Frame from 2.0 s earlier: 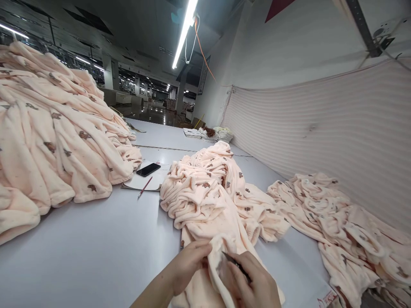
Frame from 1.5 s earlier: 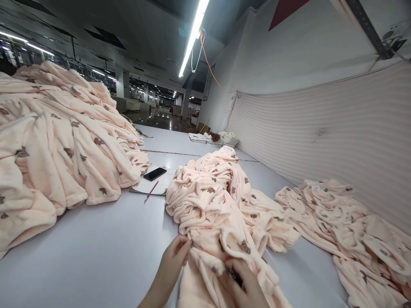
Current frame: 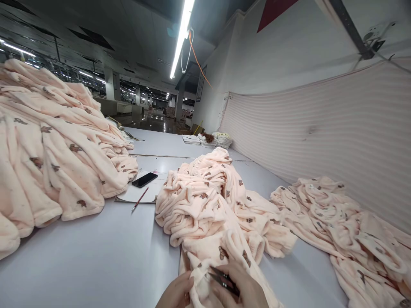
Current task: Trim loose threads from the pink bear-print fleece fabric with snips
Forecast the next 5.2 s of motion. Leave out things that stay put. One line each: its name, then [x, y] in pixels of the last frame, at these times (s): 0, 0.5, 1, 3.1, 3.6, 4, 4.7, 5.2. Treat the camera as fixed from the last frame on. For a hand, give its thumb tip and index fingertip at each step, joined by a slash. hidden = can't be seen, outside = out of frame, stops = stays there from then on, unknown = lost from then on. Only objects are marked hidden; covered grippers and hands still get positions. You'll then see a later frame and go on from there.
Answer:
black thread snips: [224, 280] [226, 274] [227, 284] [263, 292] [272, 271] [263, 276] [267, 287] [215, 303]
pink bear-print fleece garment: [215, 261] [218, 262] [223, 269] [227, 270] [225, 266] [226, 261] [221, 271] [221, 275]
right hand: [215, 282]/[213, 273] [222, 280]/[215, 271] [226, 286]/[220, 281] [269, 294]/[259, 286] [275, 276]/[266, 267] [260, 274]/[253, 268] [256, 287]/[249, 277] [212, 306]/outside

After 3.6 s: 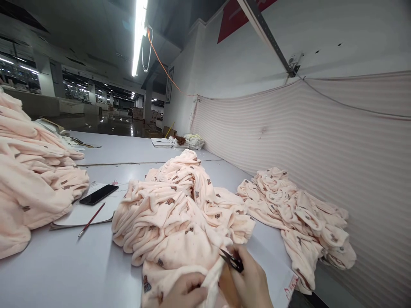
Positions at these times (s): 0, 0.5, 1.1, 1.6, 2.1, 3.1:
black thread snips: [232, 260] [223, 267] [226, 277] outside [172, 278] [177, 291]
pink bear-print fleece garment: [189, 269] [188, 265] [186, 276] [186, 281] [190, 265] [182, 267]
left hand: [210, 292]/[214, 297] [204, 298]/[213, 275] [179, 234]/[184, 230] [156, 243]/[158, 239] unknown
right hand: [234, 264]/[227, 258] [220, 267]/[215, 263] [215, 281]/[211, 273] outside [179, 282]/[170, 283] [172, 295]/[169, 289]

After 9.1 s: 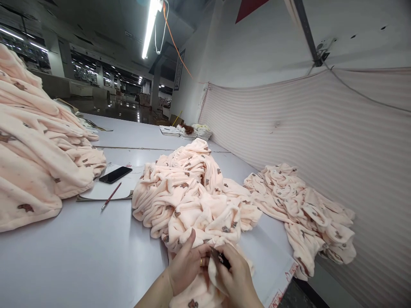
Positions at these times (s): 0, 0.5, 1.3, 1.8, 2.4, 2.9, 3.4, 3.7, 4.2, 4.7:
black thread snips: [221, 258] [195, 295] [212, 283] [200, 280] [217, 262] [207, 260] [209, 255] [206, 259] [211, 250] [196, 306]
pink bear-print fleece garment: [205, 240] [208, 255] [207, 250] [205, 249] [205, 248] [208, 239] [207, 239] [207, 238] [210, 240] [213, 254]
left hand: [194, 229]/[223, 247] [187, 224]/[211, 243] [195, 291]/[196, 275] [184, 292]/[191, 276] [187, 273]/[193, 269] [190, 253]/[198, 246] [193, 251]/[198, 253] [192, 251]/[193, 250] [199, 239]/[203, 236] [195, 238]/[199, 234]
right hand: [216, 256]/[213, 254] outside/[184, 291] [201, 281]/[205, 293] [203, 284]/[196, 274] [210, 262]/[206, 260] [204, 263]/[200, 250] [205, 258]/[200, 252] [205, 264]/[201, 258] [205, 255]/[203, 242] outside/[195, 305]

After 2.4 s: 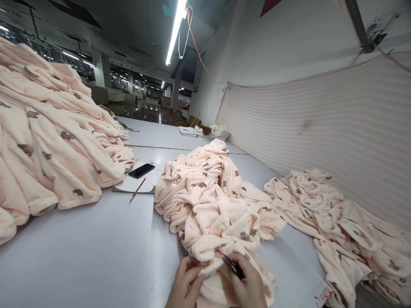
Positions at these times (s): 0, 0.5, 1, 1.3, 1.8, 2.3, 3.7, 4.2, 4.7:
black thread snips: [234, 267] [224, 262] [226, 258] [223, 262] [228, 253] [211, 306] [222, 275] [215, 270] [219, 266]
pink bear-print fleece garment: [222, 250] [225, 242] [225, 241] [224, 240] [228, 242] [230, 258] [223, 243] [220, 244] [219, 244]
left hand: [204, 272]/[209, 269] [207, 252]/[215, 246] [211, 251]/[216, 254] [209, 250]/[210, 249] [217, 240]/[220, 238] [212, 238]/[216, 235] unknown
right hand: [227, 265]/[222, 262] [221, 265]/[217, 251] [222, 260]/[217, 253] [222, 266]/[217, 259] [222, 257]/[221, 244] outside/[210, 305] [225, 279]/[214, 271] [215, 276]/[209, 263] [222, 271]/[212, 267]

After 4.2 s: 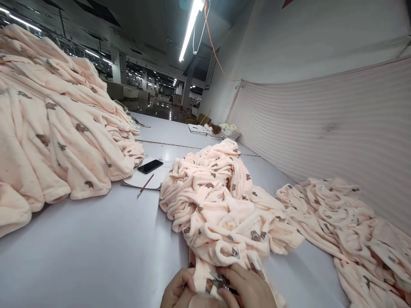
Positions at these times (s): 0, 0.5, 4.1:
black thread snips: [222, 284] [226, 279] [225, 276]
right hand: [222, 291]/[215, 275] [229, 286]/[218, 280] [224, 275]/[223, 260]

